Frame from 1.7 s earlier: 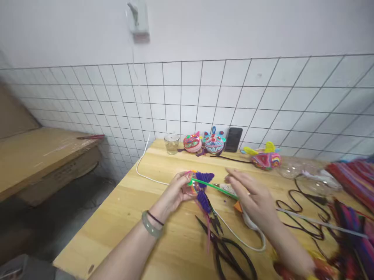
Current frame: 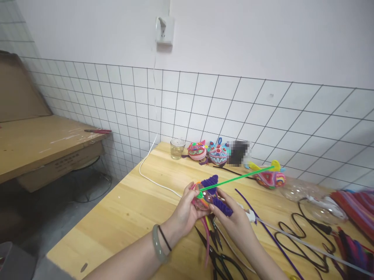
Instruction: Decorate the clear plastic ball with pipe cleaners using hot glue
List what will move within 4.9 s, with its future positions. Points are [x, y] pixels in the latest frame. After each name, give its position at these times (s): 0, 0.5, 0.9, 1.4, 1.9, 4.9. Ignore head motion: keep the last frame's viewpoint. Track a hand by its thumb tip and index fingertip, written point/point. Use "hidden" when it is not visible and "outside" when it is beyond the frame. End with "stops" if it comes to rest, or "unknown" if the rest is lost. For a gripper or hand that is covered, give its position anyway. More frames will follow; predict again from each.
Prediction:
clear plastic ball with purple ears: [205, 198] [208, 199] [207, 198] [199, 190] [194, 186] [200, 190]
green pipe cleaner: [237, 179] [217, 170] [212, 166] [197, 161] [190, 159] [211, 162]
left hand: [201, 191]/[199, 184] [202, 191]/[207, 191] [202, 190]/[206, 187] [194, 184]/[198, 183] [190, 181]/[194, 180] [203, 188]/[198, 179]
right hand: [211, 204]/[213, 189] [218, 198]/[218, 183] [233, 196]/[227, 182] [269, 223]/[261, 219] [258, 224]/[256, 231] unknown

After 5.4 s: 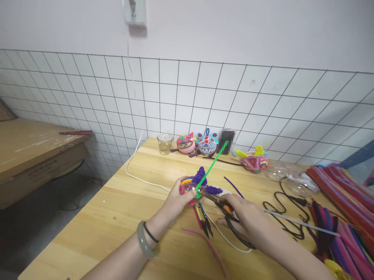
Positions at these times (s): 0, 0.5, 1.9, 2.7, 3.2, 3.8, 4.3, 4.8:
clear plastic ball with purple ears: [192, 189] [195, 194] [195, 195] [192, 192] [189, 182] [194, 186] [193, 187] [190, 185]
green pipe cleaner: [212, 166] [216, 165] [226, 173] [169, 190] stops
black scissors: [225, 210] [225, 207] [221, 207] [220, 204] [233, 259] [238, 253] stops
left hand: [198, 190]/[193, 177] [200, 192]/[199, 183] [201, 196]/[203, 186] [196, 187]/[197, 183] [185, 178]/[187, 174] [196, 192]/[191, 172] [199, 195]/[195, 176] [195, 191]/[191, 173]
right hand: [222, 217]/[221, 206] [224, 213]/[220, 203] [219, 204]/[216, 195] [215, 201]/[214, 193] [248, 263]/[233, 257] [223, 213]/[213, 204] [202, 191]/[196, 188] [199, 188]/[192, 184]

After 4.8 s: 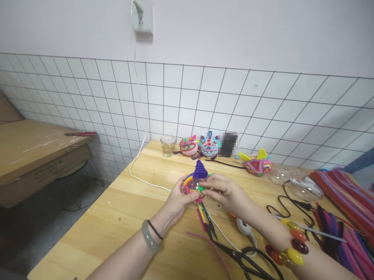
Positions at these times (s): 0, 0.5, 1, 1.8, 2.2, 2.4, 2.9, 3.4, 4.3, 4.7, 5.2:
clear plastic ball with purple ears: [195, 187] [190, 180] [194, 180] [197, 184] [196, 183] [197, 183] [200, 186] [202, 191] [209, 182] [205, 184] [203, 186]
left hand: [200, 194]/[195, 176] [190, 182]/[190, 173] [190, 184]/[193, 177] [198, 189]/[198, 180] [195, 185]/[199, 181] [197, 185]/[202, 180] [199, 190]/[201, 183] [204, 199]/[201, 180] [185, 178]/[183, 181] [188, 179]/[186, 180] [197, 188]/[196, 185]
right hand: [204, 191]/[197, 186] [213, 193]/[206, 182] [212, 191]/[205, 178] [204, 198]/[203, 175] [204, 199]/[203, 175] [205, 198]/[204, 175] [213, 187]/[211, 172] [210, 190]/[202, 186] [215, 187]/[211, 172] [209, 188]/[208, 176] [203, 192]/[205, 180]

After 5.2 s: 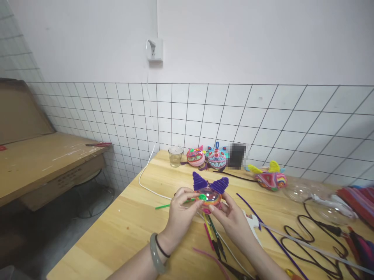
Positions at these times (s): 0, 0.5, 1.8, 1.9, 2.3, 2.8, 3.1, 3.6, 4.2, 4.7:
clear plastic ball with purple ears: [209, 198] [214, 191] [281, 167] [263, 171] [239, 179] [205, 204] [200, 198] [190, 189] [189, 190] [192, 193]
left hand: [202, 200]/[202, 197] [184, 184]/[182, 180] [201, 202]/[196, 196] [201, 202]/[198, 196] [201, 210]/[205, 196] [208, 205]/[206, 192] [200, 197]/[199, 189] [182, 181]/[191, 181] [179, 182]/[195, 186] [183, 184]/[199, 188]
right hand: [209, 205]/[212, 192] [218, 194]/[216, 189] [298, 169]/[284, 166] [279, 172]/[267, 170] [253, 179]/[242, 178] [213, 199]/[206, 194] [207, 209]/[209, 226] [335, 168]/[338, 187] [241, 209]/[238, 210] [198, 198]/[199, 207]

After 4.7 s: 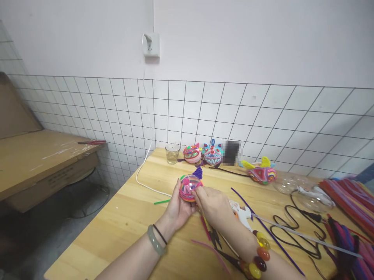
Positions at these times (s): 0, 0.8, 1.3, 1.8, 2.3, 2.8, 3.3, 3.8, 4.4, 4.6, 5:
clear plastic ball with purple ears: [190, 188] [187, 187] [184, 188] [186, 190] [180, 186] [190, 195] [185, 192] [195, 201] [209, 215] [209, 214] [211, 220]
left hand: [181, 180]/[196, 183] [175, 178]/[197, 187] [173, 177]/[194, 186] [175, 179]/[198, 192] [170, 176]/[192, 184] [179, 179]/[200, 193] [176, 178]/[198, 191] [181, 188]/[199, 190] [205, 223]/[216, 204] [205, 221]/[216, 205] [207, 229]/[218, 209]
right hand: [195, 193]/[197, 201] [218, 191]/[223, 200] [204, 198]/[201, 194] [210, 180]/[209, 185] [287, 173]/[288, 182] [210, 187]/[209, 192] [255, 190]/[257, 206] [230, 222]/[218, 212] [221, 193]/[224, 203] [236, 186]/[239, 199] [223, 190]/[222, 196]

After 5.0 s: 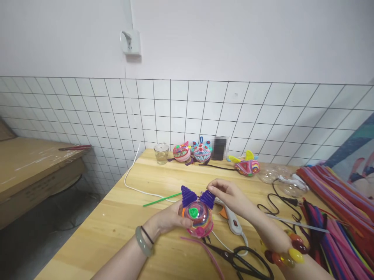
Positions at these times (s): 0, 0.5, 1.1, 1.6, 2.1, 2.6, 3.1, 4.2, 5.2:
clear plastic ball with purple ears: [197, 216] [195, 213] [195, 207] [199, 201] [198, 202] [196, 203] [194, 204] [193, 204] [161, 173]
left hand: [192, 226]/[204, 205] [192, 224]/[203, 201] [195, 218]/[199, 195] [200, 212]/[196, 190] [188, 192]/[191, 186] [191, 194]/[193, 189] [188, 192]/[190, 189] [187, 191]/[191, 189] [160, 172]/[157, 166]
right hand: [207, 187]/[207, 192] [220, 180]/[217, 179] [203, 209]/[195, 193] [204, 206]/[201, 189] [204, 207]/[202, 191] [202, 206]/[200, 192] [199, 209]/[199, 192] [195, 208]/[197, 193] [202, 201]/[200, 206]

